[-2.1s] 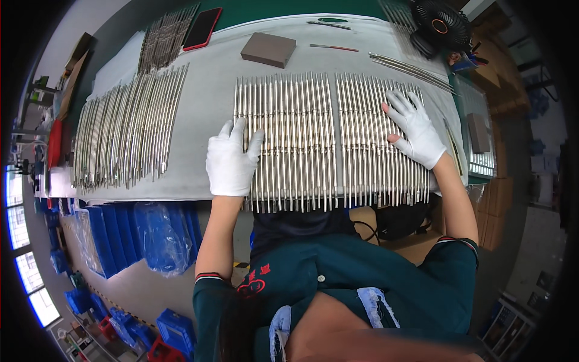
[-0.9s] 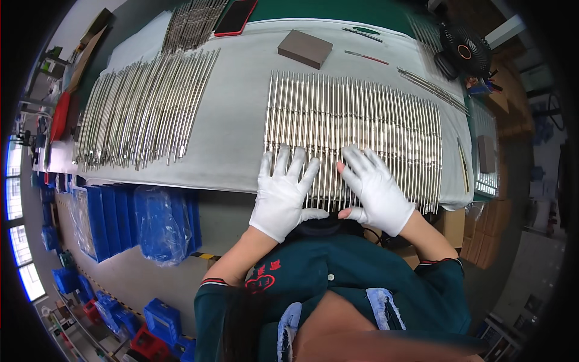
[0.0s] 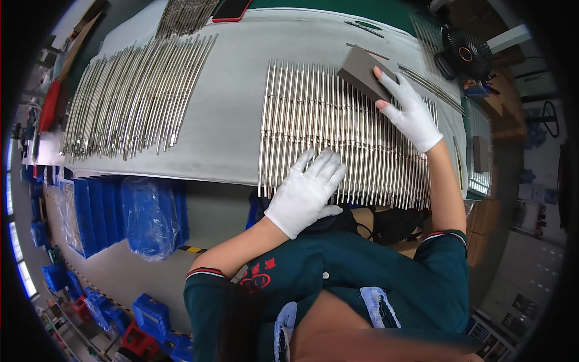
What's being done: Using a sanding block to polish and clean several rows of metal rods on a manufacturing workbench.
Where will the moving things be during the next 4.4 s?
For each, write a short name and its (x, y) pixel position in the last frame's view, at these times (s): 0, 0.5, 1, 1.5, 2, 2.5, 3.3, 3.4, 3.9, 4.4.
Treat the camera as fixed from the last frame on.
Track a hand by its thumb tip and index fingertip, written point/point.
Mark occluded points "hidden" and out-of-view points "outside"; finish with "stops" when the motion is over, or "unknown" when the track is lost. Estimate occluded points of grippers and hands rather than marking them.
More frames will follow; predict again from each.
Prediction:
gray-brown sanding block: (366, 74) (366, 97) (347, 94) (391, 102) (470, 129) (466, 131) (410, 110) (410, 109) (412, 113) (407, 128)
row of shiny metal rods: (342, 130) (345, 134) (345, 134) (345, 135) (349, 134) (354, 137) (349, 139) (349, 138) (350, 139) (354, 141)
left hand: (337, 207)/(343, 164) (330, 205)/(343, 174) (342, 219)/(348, 187) (341, 218)/(349, 186) (335, 216)/(345, 165) (329, 207)/(341, 170) (381, 195)/(396, 171) (381, 200)/(396, 175) (384, 209)/(398, 179) (389, 223)/(400, 193)
right hand: (376, 102)/(374, 67) (374, 123)/(369, 92) (367, 118)/(346, 98) (399, 132)/(394, 100) (456, 144)/(474, 129) (456, 147)/(467, 137) (411, 133)/(416, 107) (411, 133)/(415, 107) (411, 135)/(414, 110) (414, 148)/(409, 126)

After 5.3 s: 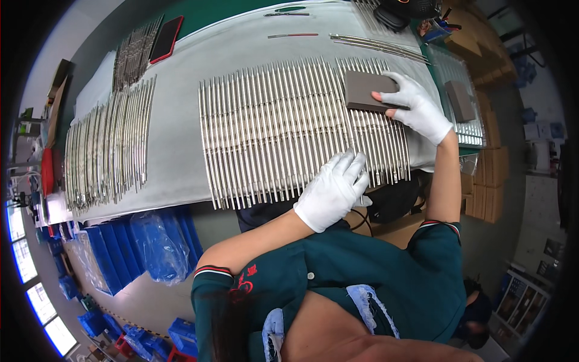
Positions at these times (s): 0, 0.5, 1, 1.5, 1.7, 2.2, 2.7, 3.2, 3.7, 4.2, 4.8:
gray-brown sanding block: (371, 92) (408, 69) (409, 69) (438, 56) (432, 41) (415, 52) (275, 79) (271, 88) (272, 87) (233, 105) (219, 117)
row of shiny metal rods: (304, 129) (306, 128) (304, 127) (299, 124) (300, 122) (305, 119) (292, 121) (286, 123) stops
left hand: (365, 203)/(366, 172) (368, 202)/(368, 153) (366, 195)/(366, 153) (251, 173)/(209, 138) (256, 183)/(216, 142) (275, 211)/(246, 155) (248, 205)/(239, 165) (256, 215)/(245, 183) (251, 214)/(241, 184) (245, 207)/(249, 184) (249, 202)/(252, 185)
right hand: (387, 112)/(372, 90) (408, 93)/(404, 78) (408, 92)/(403, 80) (435, 80)/(429, 67) (430, 67)/(429, 57) (409, 69)/(417, 57) (297, 102)/(282, 71) (294, 108)/(273, 82) (295, 109)/(274, 82) (258, 116)/(230, 106) (250, 124)/(223, 115)

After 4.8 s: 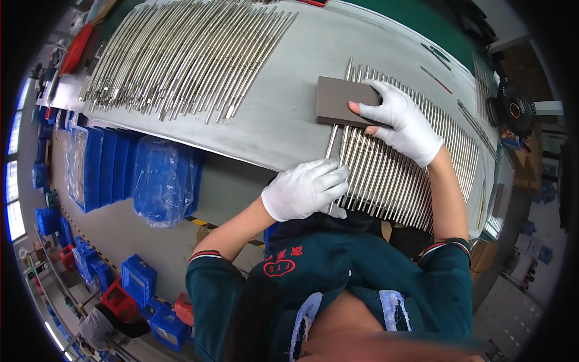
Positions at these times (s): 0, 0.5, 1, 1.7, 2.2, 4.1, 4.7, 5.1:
gray-brown sanding block: (347, 102) (356, 120) (379, 135) (382, 135) (451, 133) (360, 91) (379, 103) (411, 127)
left hand: (331, 198)/(343, 184) (328, 197)/(340, 184) (330, 196)/(344, 182) (334, 213)/(343, 181) (325, 210)/(335, 140) (349, 164)/(356, 133) stops
right hand: (371, 129)/(355, 105) (373, 147)/(356, 124) (391, 165)/(380, 139) (394, 167)/(388, 137) (445, 160)/(459, 137) (374, 117)/(361, 94) (391, 130)/(378, 106) (416, 152)/(409, 128)

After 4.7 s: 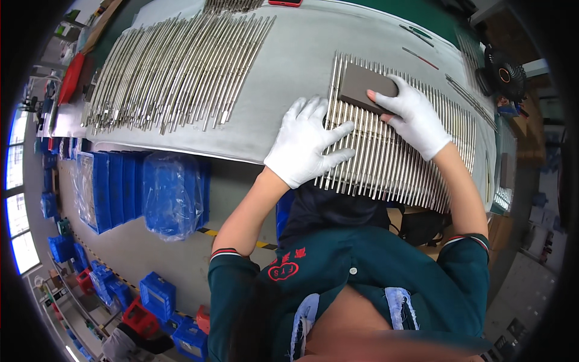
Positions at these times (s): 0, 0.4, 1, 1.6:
gray-brown sanding block: (367, 90) (403, 109) (338, 94) (381, 121)
left hand: (348, 151)/(351, 122) (347, 150)/(350, 121) (339, 173)/(342, 144) (339, 172)/(344, 143)
right hand: (383, 115)/(366, 93) (412, 133)/(400, 109) (365, 121)/(346, 98) (394, 147)/(379, 125)

